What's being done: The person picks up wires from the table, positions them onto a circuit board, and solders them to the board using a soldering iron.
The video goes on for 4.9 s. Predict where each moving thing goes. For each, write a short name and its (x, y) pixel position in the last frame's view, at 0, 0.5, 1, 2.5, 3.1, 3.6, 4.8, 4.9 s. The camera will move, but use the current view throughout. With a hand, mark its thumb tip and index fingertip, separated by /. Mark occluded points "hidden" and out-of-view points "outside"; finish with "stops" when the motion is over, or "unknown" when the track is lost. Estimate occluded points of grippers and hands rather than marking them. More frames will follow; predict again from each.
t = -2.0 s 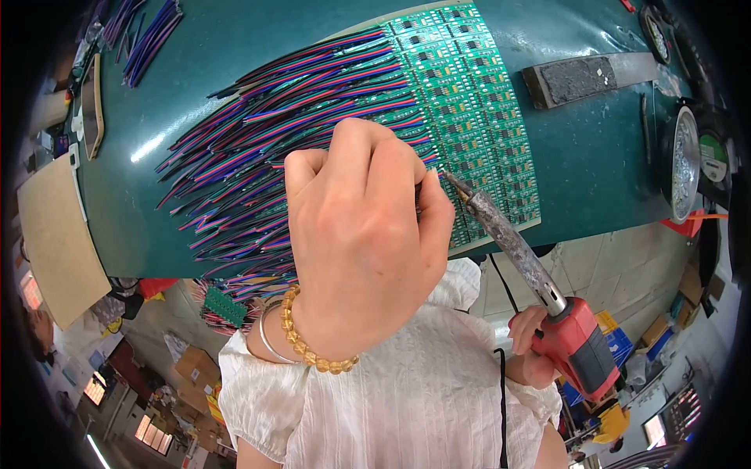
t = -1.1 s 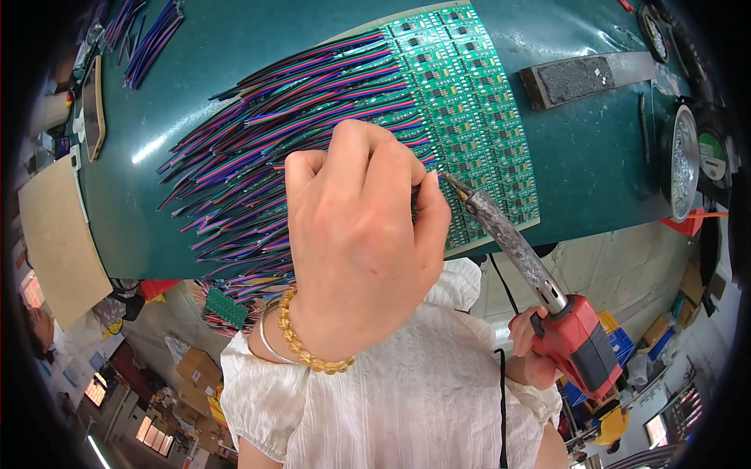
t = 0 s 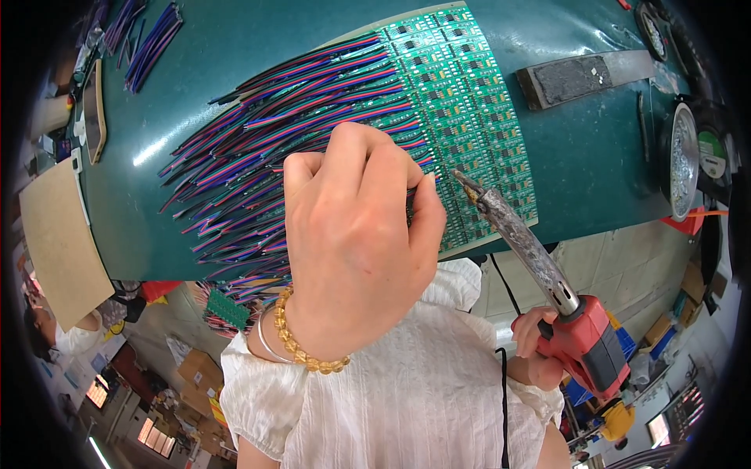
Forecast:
red soldering gun: (569, 308) (605, 296) (680, 237) (641, 237) (613, 246) (594, 274) (548, 292) (545, 290)
multicolored ribbon wire: hidden hidden hidden (316, 251) (417, 185) (425, 177) stops
left hand: (415, 181)/(410, 184) (410, 183)/(401, 185) (267, 191)/(240, 172) (297, 229)/(295, 232) (402, 194)/(401, 190) (422, 189)/(412, 191) stops
right hand: (540, 370)/(526, 333) (565, 373)/(570, 289) (653, 295)/(662, 266) (605, 298)/(614, 242) (580, 318)/(588, 248) (561, 359)/(568, 263) (524, 365)/(511, 338) (524, 361)/(512, 338)

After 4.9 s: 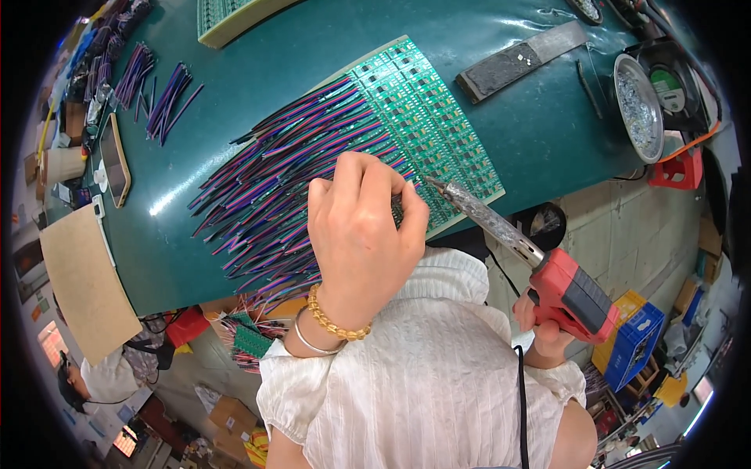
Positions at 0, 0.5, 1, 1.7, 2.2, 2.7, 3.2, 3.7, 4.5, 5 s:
red soldering gun: (541, 261) (543, 263) (539, 268) (551, 265) (597, 232) (598, 235) (605, 237) (608, 248) (555, 276) (565, 288)
multicolored ribbon wire: (184, 108) (184, 108) (184, 108) (184, 108) (184, 108) (188, 97) (369, 206) (408, 207) (411, 202) (416, 202)
left hand: (403, 191)/(395, 194) (403, 191)/(394, 191) (405, 193)/(395, 193) (405, 195)/(395, 195) (391, 193)/(372, 193) (192, 100)/(188, 99) (353, 215)/(355, 201) (403, 215)/(399, 215) (401, 205)/(399, 208) (404, 207)/(401, 206)
right hand: (534, 330)/(522, 315) (543, 338)/(528, 313) (537, 325)/(525, 316) (552, 340)/(531, 294) (590, 314)/(566, 240) (591, 312)/(569, 245) (595, 316)/(569, 245) (595, 322)/(570, 255) (544, 316)/(535, 314) (548, 322)/(533, 330)

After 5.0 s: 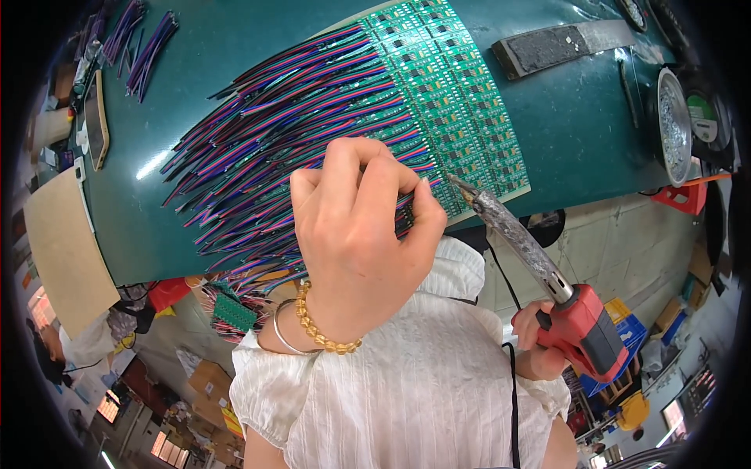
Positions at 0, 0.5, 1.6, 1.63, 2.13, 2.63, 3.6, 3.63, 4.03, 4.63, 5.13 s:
red soldering gun: (567, 298) (562, 300) (566, 302) (567, 303) (558, 295) (571, 290) (604, 246) (604, 248) (604, 256) (604, 272) (617, 291)
multicolored ribbon wire: (422, 183) hidden (422, 184) (422, 184) (421, 186) (423, 182) (390, 199) (390, 199) (390, 199) (390, 199) hidden
multicolored ribbon wire: hidden hidden hidden hidden hidden hidden (175, 50) (177, 48) (175, 43) (180, 90) (420, 199)
multicolored ribbon wire: hidden hidden hidden hidden hidden hidden hidden hidden (179, 35) (194, 67) (193, 63)
right hand: (544, 331)/(527, 336) (534, 352)/(523, 334) (543, 363)/(531, 334) (544, 357)/(532, 332) (540, 339)/(528, 329) (553, 369)/(548, 291) (586, 331)/(574, 251) (585, 331)/(574, 251) (583, 332)/(573, 254) (582, 351)/(574, 265) (586, 372)/(581, 284)

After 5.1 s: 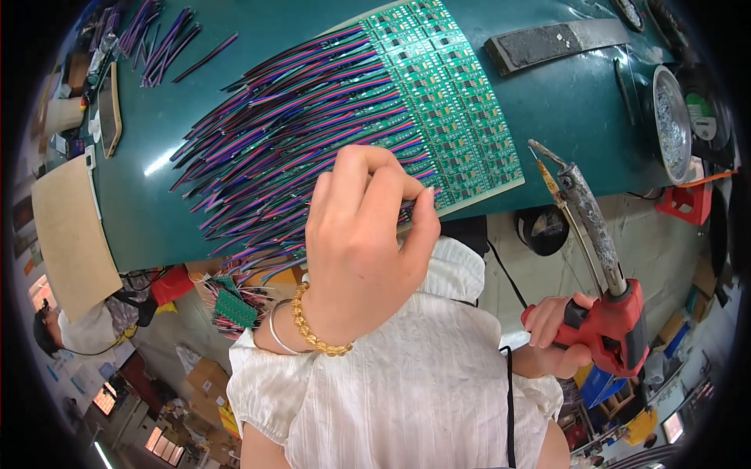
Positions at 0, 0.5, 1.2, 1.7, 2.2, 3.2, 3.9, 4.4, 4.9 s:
red soldering gun: (617, 291) (567, 306) (569, 314) (566, 315) (564, 314) (586, 292) (596, 268) (607, 288) (573, 314)
multicolored ribbon wire: (420, 196) (423, 197) (426, 196) (424, 197) (422, 196) (419, 194) (396, 209) hidden hidden
multicolored ribbon wire: (205, 57) (205, 57) (205, 57) (205, 57) (205, 57) (205, 57) (210, 44) (425, 218) (425, 218)
left hand: (421, 206)/(412, 201) (407, 195)/(410, 194) stops
right hand: (584, 374)/(580, 285) (555, 385)/(542, 332) (549, 352)/(529, 345) (535, 364)/(523, 345) (543, 362)/(527, 335) (565, 375)/(551, 283) (576, 353)/(567, 267) (580, 371)/(572, 278) (553, 393)/(545, 320)

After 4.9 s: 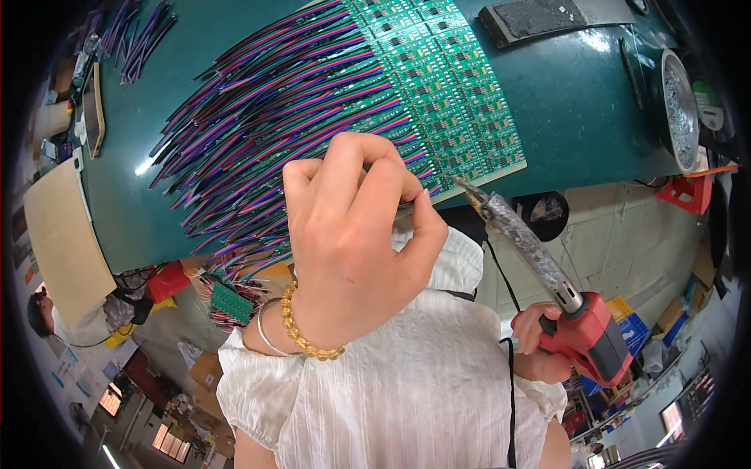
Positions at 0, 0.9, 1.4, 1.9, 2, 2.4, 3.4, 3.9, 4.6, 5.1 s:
red soldering gun: (574, 306) (569, 308) (569, 307) (571, 313) (569, 312) (573, 311) (567, 308) (568, 311) (568, 311) (695, 355)
right hand: (552, 389)/(544, 312) (554, 383)/(535, 333) (558, 379)/(546, 326) (551, 382)/(527, 338) (562, 379)/(533, 336) (563, 382)/(548, 327) (553, 383)/(532, 332) (554, 374)/(530, 338) (562, 371)/(541, 333) (636, 366)/(639, 326)

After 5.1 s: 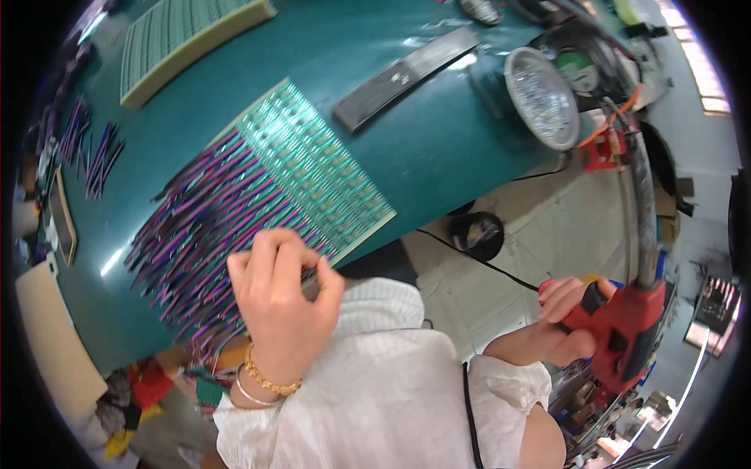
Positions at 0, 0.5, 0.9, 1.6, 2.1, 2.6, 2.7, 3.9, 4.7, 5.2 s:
red soldering gun: (643, 285) (570, 260) (494, 312) (503, 300) (444, 150) (419, 172) (424, 173) (421, 168) (409, 189) (420, 198)
green circuit board panel with wires: (270, 199) (270, 199) (270, 199) (270, 199) (252, 217) (250, 238) (261, 234) stops
multicolored ribbon wire: (315, 270) (333, 255) (328, 262) (328, 259) hidden hidden hidden hidden hidden hidden
multicolored ribbon wire: hidden hidden hidden hidden hidden (93, 159) (101, 148) (218, 148) (222, 143) (222, 143)
left hand: (319, 266)/(314, 266) (327, 262)/(319, 259) (319, 269)/(315, 268) (321, 266)/(315, 264) (208, 252)/(185, 216) (121, 182)/(110, 170) (112, 147)/(103, 143) (239, 154)/(227, 157) (235, 158)/(222, 155) (233, 157)/(220, 156)
right hand: (580, 324)/(569, 292) (552, 345)/(527, 271) (509, 372)/(477, 313) (493, 367)/(477, 300) (461, 284)/(406, 215) (434, 284)/(393, 216) (440, 274)/(402, 202) (430, 263)/(413, 191) (434, 283)/(398, 237) (422, 283)/(421, 277)

